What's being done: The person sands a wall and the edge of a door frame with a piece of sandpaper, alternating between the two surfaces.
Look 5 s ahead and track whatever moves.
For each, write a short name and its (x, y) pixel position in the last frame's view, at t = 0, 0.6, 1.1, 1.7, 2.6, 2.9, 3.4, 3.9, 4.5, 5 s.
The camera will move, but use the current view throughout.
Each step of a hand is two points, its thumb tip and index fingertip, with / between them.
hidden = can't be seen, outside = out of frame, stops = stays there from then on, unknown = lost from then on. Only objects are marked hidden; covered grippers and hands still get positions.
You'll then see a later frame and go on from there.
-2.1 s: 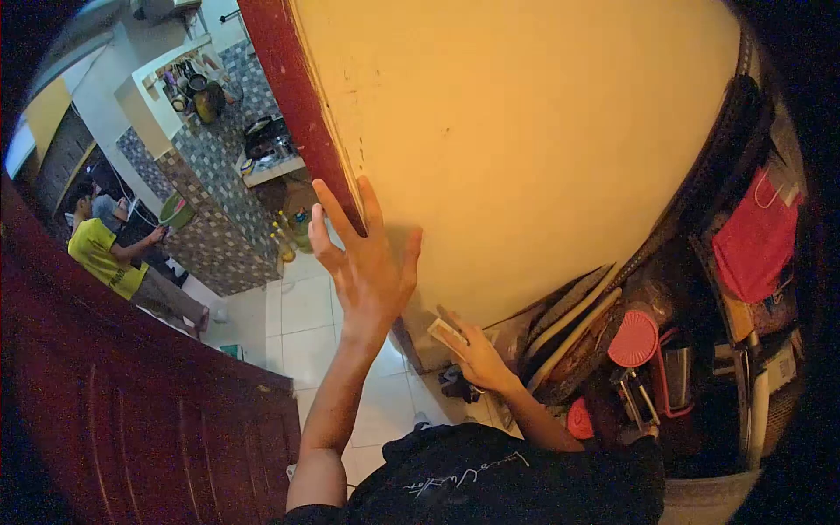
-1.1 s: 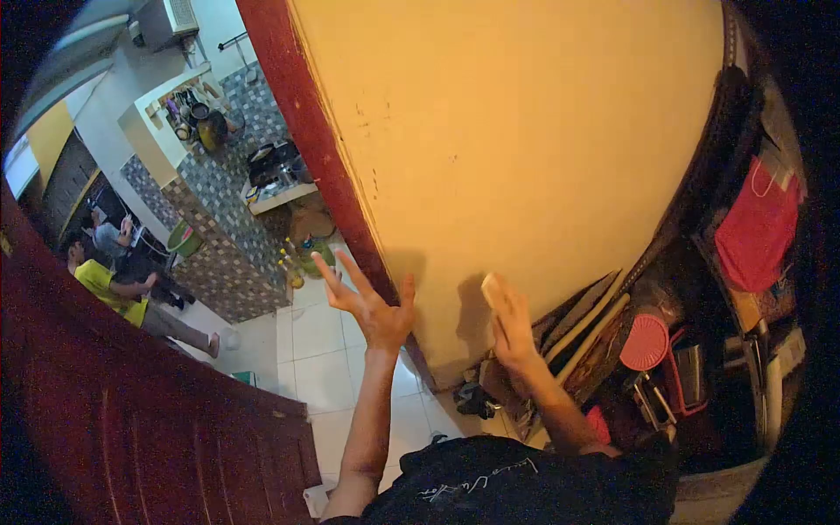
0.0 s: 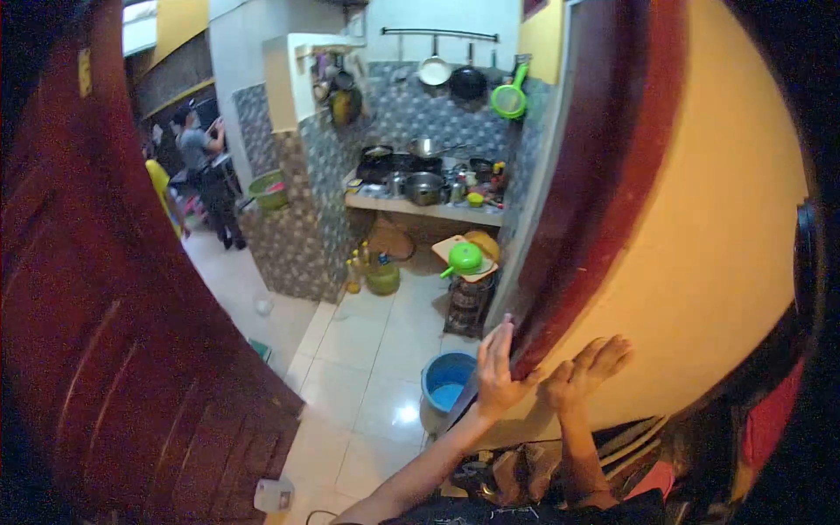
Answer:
folded piece of sandpaper: (587, 361) (560, 381) (570, 381) (524, 468) outside outside (506, 523) outside (507, 524) (621, 441)
left hand: (546, 367)/(506, 324) (532, 364)/(505, 324) (506, 388)/(493, 353) (494, 471)/(481, 450) outside outside outside/(498, 519) outside/(493, 520) (495, 521)/(486, 516) (501, 431)/(484, 405)
right hand: (573, 355)/(607, 327) (553, 367)/(580, 345) (562, 360)/(592, 336) (519, 466)/(536, 443) outside outside outside/(499, 519) outside/(501, 521) outside/(499, 518) (609, 447)/(619, 422)

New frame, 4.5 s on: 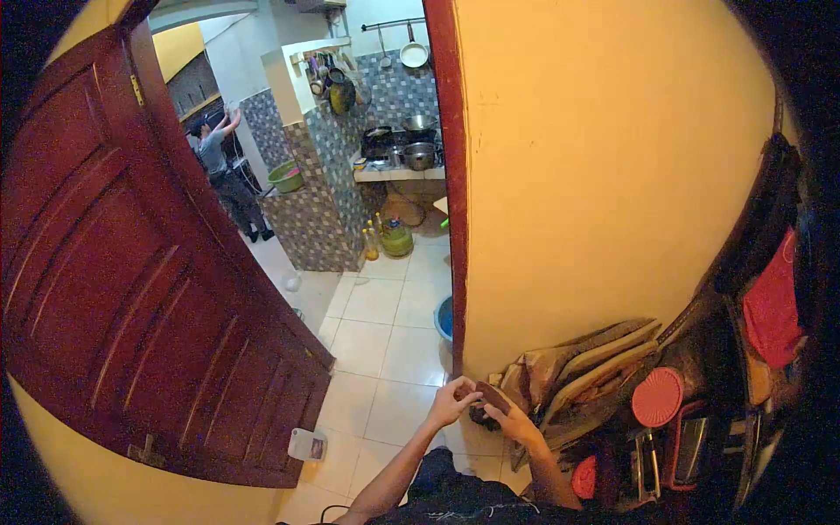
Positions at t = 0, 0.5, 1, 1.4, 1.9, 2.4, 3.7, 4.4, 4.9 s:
folded piece of sandpaper: (491, 396) (571, 291) (536, 210) (541, 123) (525, 87) (516, 199) (508, 147) (500, 60) (528, 332)
left hand: (480, 393)/(472, 390) (455, 278)/(440, 260) (486, 162)/(438, 137) (478, 164)/(440, 142) (459, 178)/(448, 149) (454, 176)/(456, 149) (460, 179)/(451, 148) (458, 180)/(449, 149) (455, 197)/(436, 179)
right hand: (486, 406)/(482, 388) (559, 295)/(566, 275) (531, 205)/(548, 181) (528, 129)/(547, 97) (511, 87)/(537, 51) (500, 197)/(523, 166) (498, 158)/(512, 125) (492, 75)/(505, 39) (516, 336)/(530, 317)

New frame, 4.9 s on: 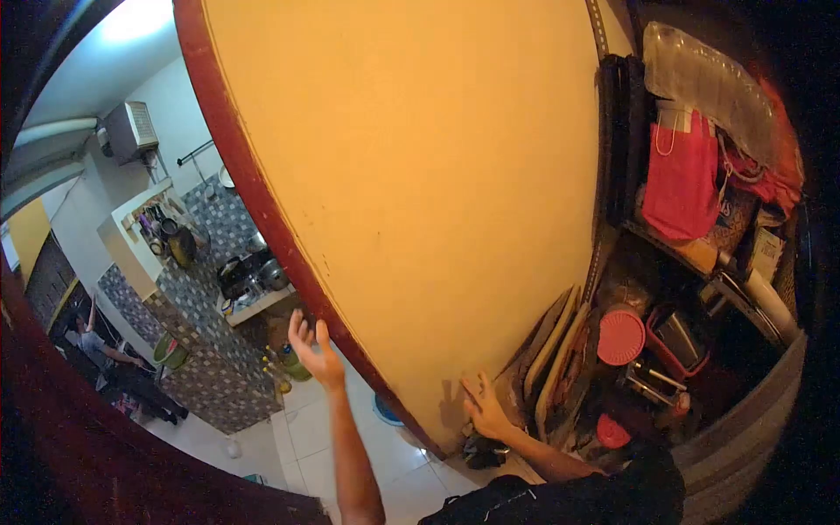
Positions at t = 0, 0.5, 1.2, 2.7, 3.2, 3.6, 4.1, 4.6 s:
folded piece of sandpaper: (472, 391) (480, 401) (486, 405) (520, 397) (519, 399) (517, 399) (513, 392) (502, 376)
left hand: (329, 327)/(301, 314) (415, 297)/(409, 258) (404, 284)/(394, 250) (404, 272)/(362, 245) (403, 266)/(370, 245) (398, 237)/(386, 259) (382, 230)/(385, 250) (324, 311)/(321, 331)
right hand: (464, 401)/(465, 378) (482, 402)/(479, 403) (489, 405)/(485, 404) (518, 392)/(512, 396) (518, 394)/(513, 393) (515, 393)/(512, 392) (511, 389)/(508, 388) (500, 382)/(492, 374)

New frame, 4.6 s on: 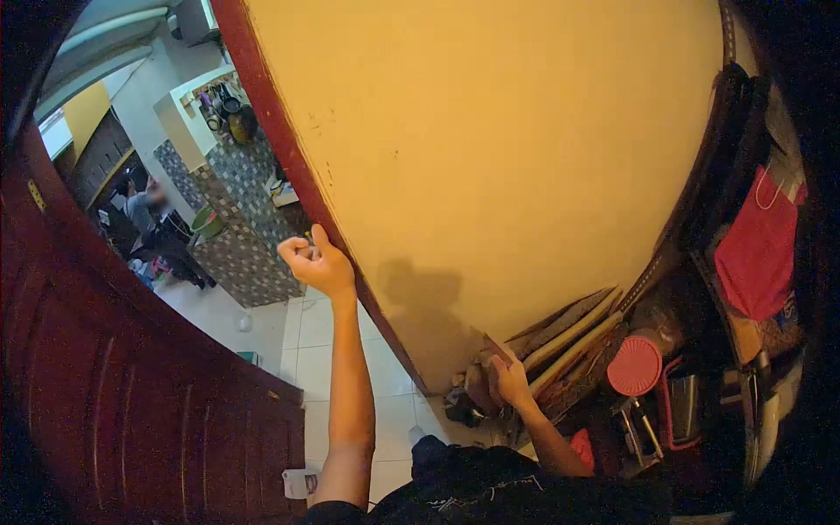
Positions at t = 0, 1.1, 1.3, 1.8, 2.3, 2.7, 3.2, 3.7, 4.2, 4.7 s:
folded piece of sandpaper: (497, 350) (308, 64) (324, 113) (351, 187) (383, 255) (389, 321) (385, 323) (383, 285) (369, 269) (363, 265)
left hand: (321, 221)/(316, 241) (347, 258)/(345, 223) (345, 260)/(341, 216) (348, 259)/(341, 217) (349, 261)/(339, 219) (372, 315)/(375, 323) (373, 313)/(373, 322) (343, 276)/(342, 268) (342, 264)/(334, 209) (350, 264)/(336, 211)
right hand: (493, 356)/(491, 343) (295, 73)/(296, 16) (313, 131)/(312, 77) (341, 198)/(345, 152) (374, 278)/(382, 242) (393, 338)/(394, 315) (382, 331)/(394, 307) (374, 287)/(385, 288) (364, 263)/(373, 268) (364, 264)/(370, 268)

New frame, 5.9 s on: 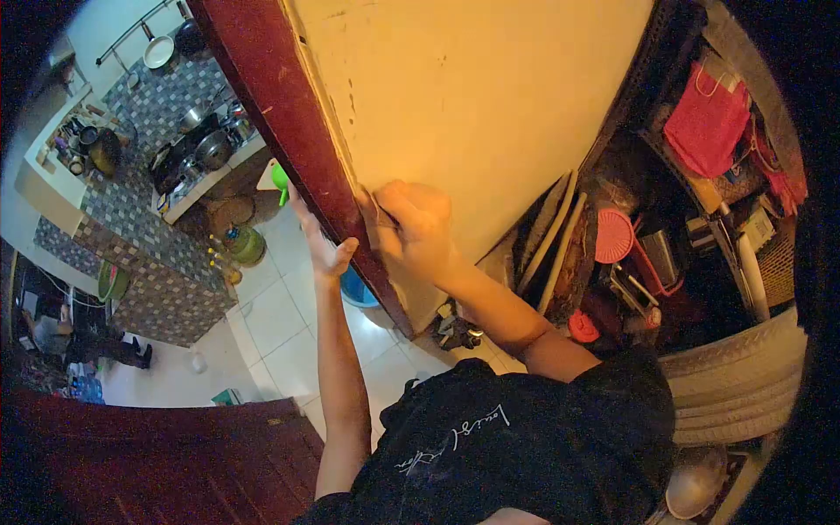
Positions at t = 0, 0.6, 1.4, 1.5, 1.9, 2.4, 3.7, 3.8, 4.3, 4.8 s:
folded piece of sandpaper: (378, 213) (383, 208) (375, 205) (364, 186) (369, 185) (368, 182) (372, 177) (375, 217) (367, 184) (349, 126)
right hand: (375, 211)/(381, 212) (388, 215)/(391, 211) (374, 204)/(381, 206) (371, 193)/(376, 193) (371, 190)/(376, 189) (373, 184)/(377, 185) (375, 183)/(382, 181) (374, 211)/(382, 208) (360, 185)/(371, 189) (348, 132)/(362, 146)

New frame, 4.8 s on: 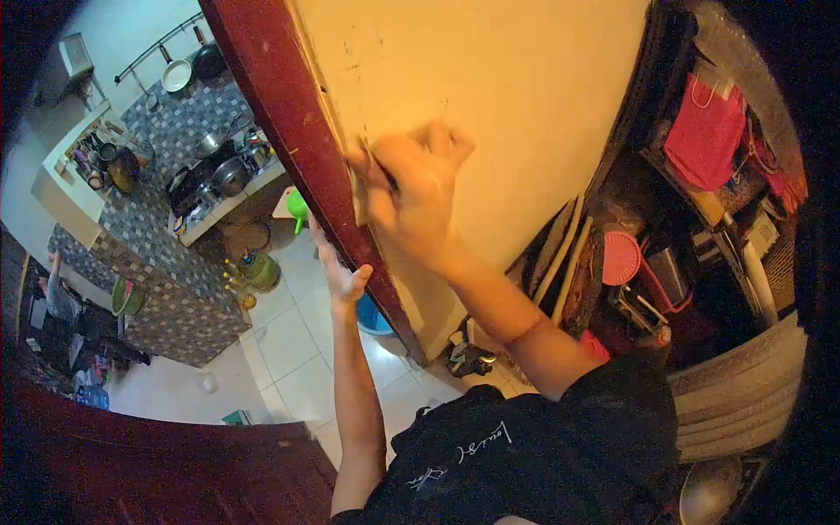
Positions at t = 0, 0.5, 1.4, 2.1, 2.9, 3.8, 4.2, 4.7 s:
folded piece of sandpaper: (364, 164) (341, 108) (357, 156) (343, 96) outside (332, 78) outside outside
right hand: (363, 169)/(376, 182) (343, 124)/(353, 127) (351, 150)/(363, 157) (344, 95)/(346, 94) outside (332, 77)/(326, 76) outside outside

